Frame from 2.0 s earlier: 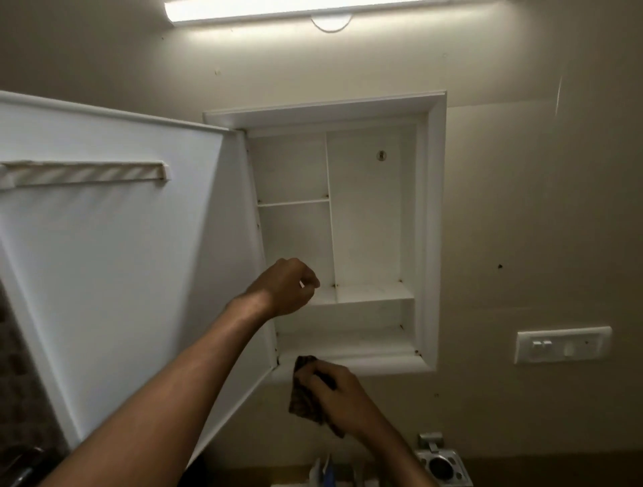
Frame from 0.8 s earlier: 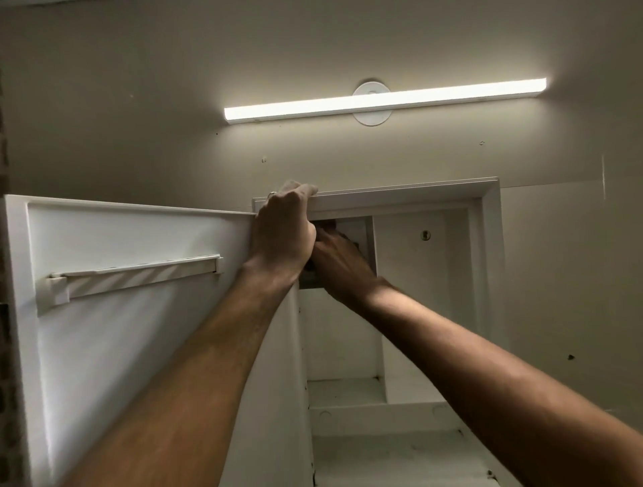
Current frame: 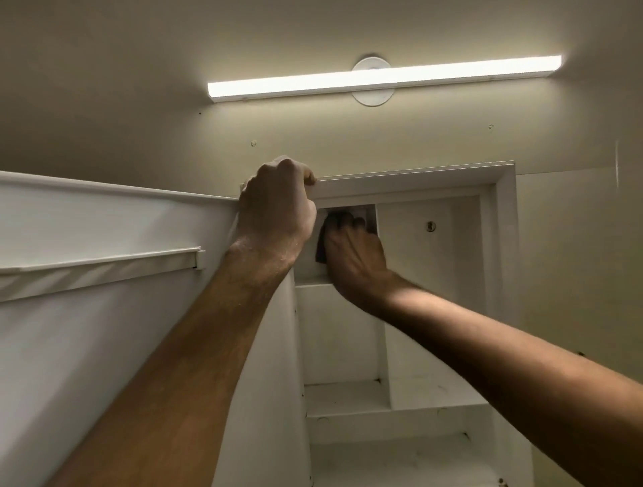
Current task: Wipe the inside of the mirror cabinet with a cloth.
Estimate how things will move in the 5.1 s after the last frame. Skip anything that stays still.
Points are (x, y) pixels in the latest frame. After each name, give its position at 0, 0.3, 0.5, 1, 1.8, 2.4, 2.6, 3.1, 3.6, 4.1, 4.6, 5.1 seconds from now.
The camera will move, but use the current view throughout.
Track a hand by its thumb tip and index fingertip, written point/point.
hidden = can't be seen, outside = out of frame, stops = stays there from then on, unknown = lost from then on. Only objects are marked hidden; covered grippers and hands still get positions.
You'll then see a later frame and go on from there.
dark checkered cloth: (332, 233) (303, 258) (308, 257) (323, 233) (323, 266) hidden hidden hidden (305, 269) (334, 222) (339, 225) (308, 270)
left hand: (298, 191)/(310, 174) (296, 188)/(308, 171) (297, 185)/(307, 169) (298, 187)/(308, 172) (300, 189)/(312, 174) (309, 205)/(311, 179) (310, 217)/(310, 185) (297, 196)/(310, 177) stops
right hand: (332, 252)/(334, 222) (305, 263)/(300, 236) (314, 265)/(302, 252) (329, 253)/(317, 219) (320, 277)/(318, 268) (304, 271)/(307, 271) (304, 271)/(314, 278) (322, 268)/(346, 273) (296, 269)/(305, 283) (311, 254)/(306, 248) (325, 248)/(319, 230) (306, 266)/(311, 275)

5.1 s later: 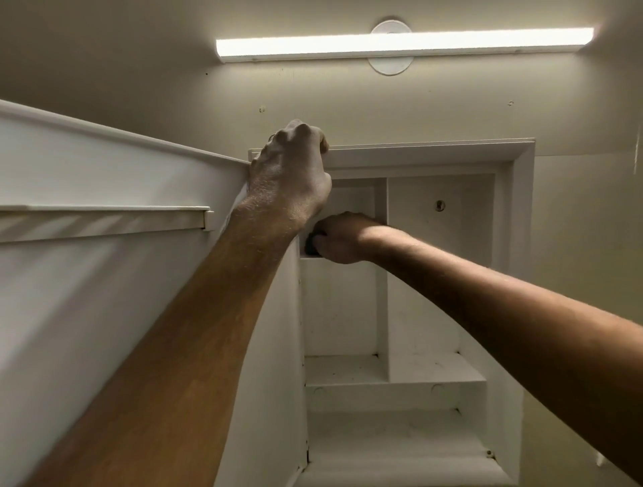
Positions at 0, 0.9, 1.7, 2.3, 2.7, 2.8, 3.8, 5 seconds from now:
dark checkered cloth: (313, 243) (378, 263) (420, 199) (415, 288) (415, 233) (414, 205) (427, 306) (397, 340)
left hand: (307, 163)/(322, 138) (307, 165)/(320, 144) (387, 228)/(387, 182) (386, 222)/(382, 180) (386, 224)/(379, 180) (387, 223)/(380, 180) (384, 222)/(382, 180) (375, 221)/(378, 181)
right hand: (312, 238)/(316, 248) (385, 259)/(364, 266) (398, 216)/(394, 189) (404, 321)/(387, 285) (398, 257)/(393, 225) (394, 229)/(388, 201) (432, 343)/(413, 302) (402, 337)/(382, 322)

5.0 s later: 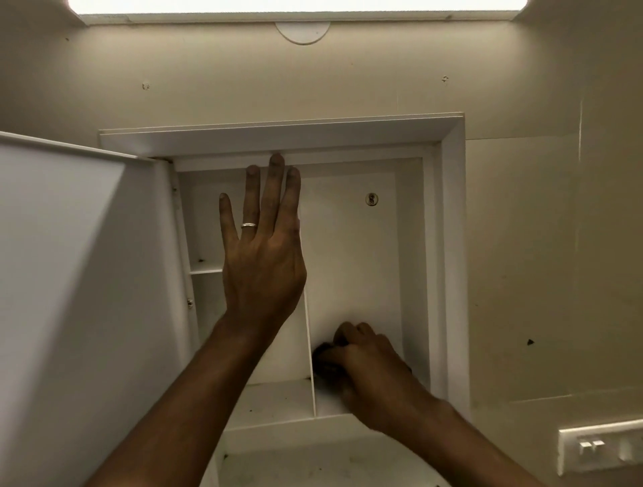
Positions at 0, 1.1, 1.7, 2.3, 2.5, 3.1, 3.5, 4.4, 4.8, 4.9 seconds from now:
dark checkered cloth: (328, 363) (350, 366) (325, 367) (346, 427) (348, 331) (332, 399) (358, 353) (358, 384) (374, 447) outside
right hand: (334, 359)/(310, 342) (350, 365)/(335, 353) (325, 365)/(312, 358) (357, 424)/(329, 416) (351, 340)/(334, 326) (333, 395)/(312, 382) (367, 353)/(340, 333) (362, 389)/(358, 367) (380, 462)/(356, 443) outside/(343, 484)

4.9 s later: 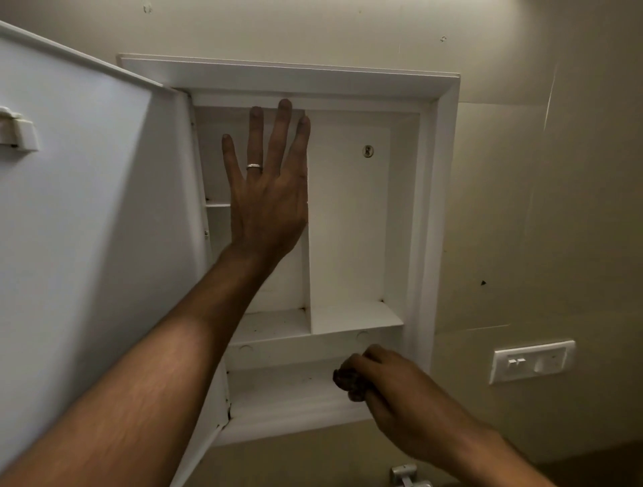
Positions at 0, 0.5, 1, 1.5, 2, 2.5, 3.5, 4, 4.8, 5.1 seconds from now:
dark checkered cloth: (353, 383) (249, 269) (267, 233) (243, 305) (292, 227) (274, 286) (292, 239) (257, 257) (233, 307) (232, 317)
left hand: (295, 167)/(295, 116) (304, 162)/(285, 105) (316, 160)/(289, 76) (314, 158)/(287, 75) (315, 157)/(288, 81) (311, 156)/(286, 81) (309, 152)/(285, 82) (310, 154)/(289, 85) (309, 152)/(287, 86) (303, 153)/(285, 91)
right hand: (361, 384)/(338, 374) (256, 281)/(246, 256) (228, 246)/(218, 218) (242, 313)/(234, 302) (256, 259)/(229, 215) (271, 306)/(260, 277) (263, 259)/(274, 214) (250, 269)/(249, 247) (227, 319)/(223, 305) (225, 317)/(229, 323)

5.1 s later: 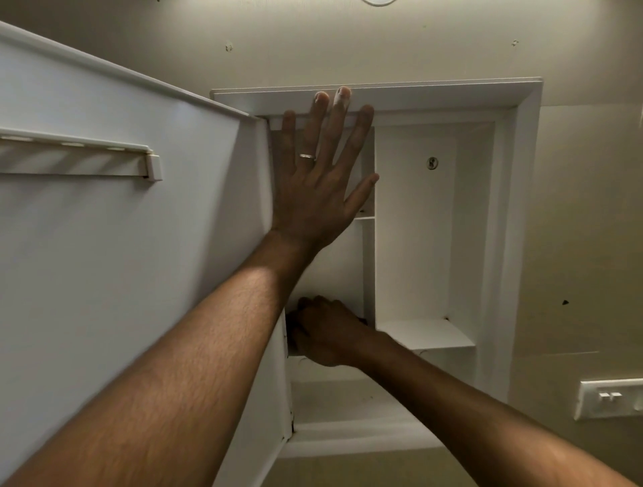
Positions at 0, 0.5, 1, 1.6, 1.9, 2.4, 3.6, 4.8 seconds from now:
dark checkered cloth: (296, 329) (301, 349) (297, 325) (306, 361) (300, 326) hidden (373, 311) (354, 366)
left hand: (373, 168)/(356, 110) (363, 179)/(345, 120) (362, 180)/(347, 121) (362, 181)/(347, 122) (363, 180)/(347, 121) (360, 181)/(347, 121) (353, 185)/(345, 122) (337, 345)/(346, 347)
right hand: (290, 329)/(292, 335) (307, 345)/(293, 339) (291, 325)/(288, 320) (313, 364)/(294, 350) (301, 330)/(288, 316) (334, 337)/(343, 318) (331, 331)/(327, 316) (332, 397)/(322, 388)

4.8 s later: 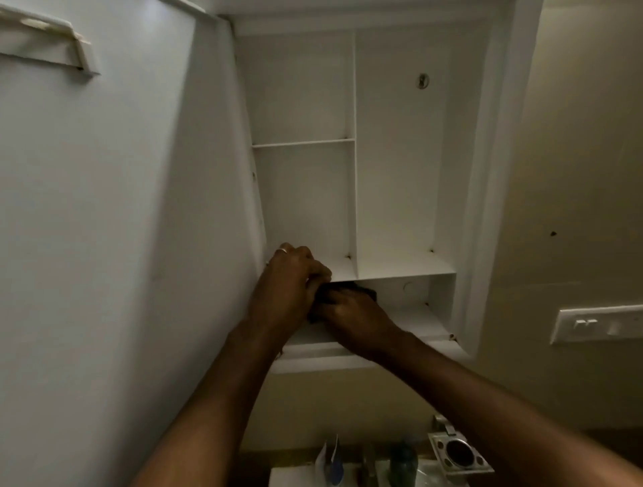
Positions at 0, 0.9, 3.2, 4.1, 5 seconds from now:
dark checkered cloth: (338, 295) (402, 285) (393, 331) (355, 290) (319, 293)
right hand: (317, 323)/(306, 315) (409, 300)/(393, 288) (387, 331)/(375, 323) (365, 295)/(350, 293) (327, 309)/(307, 303)

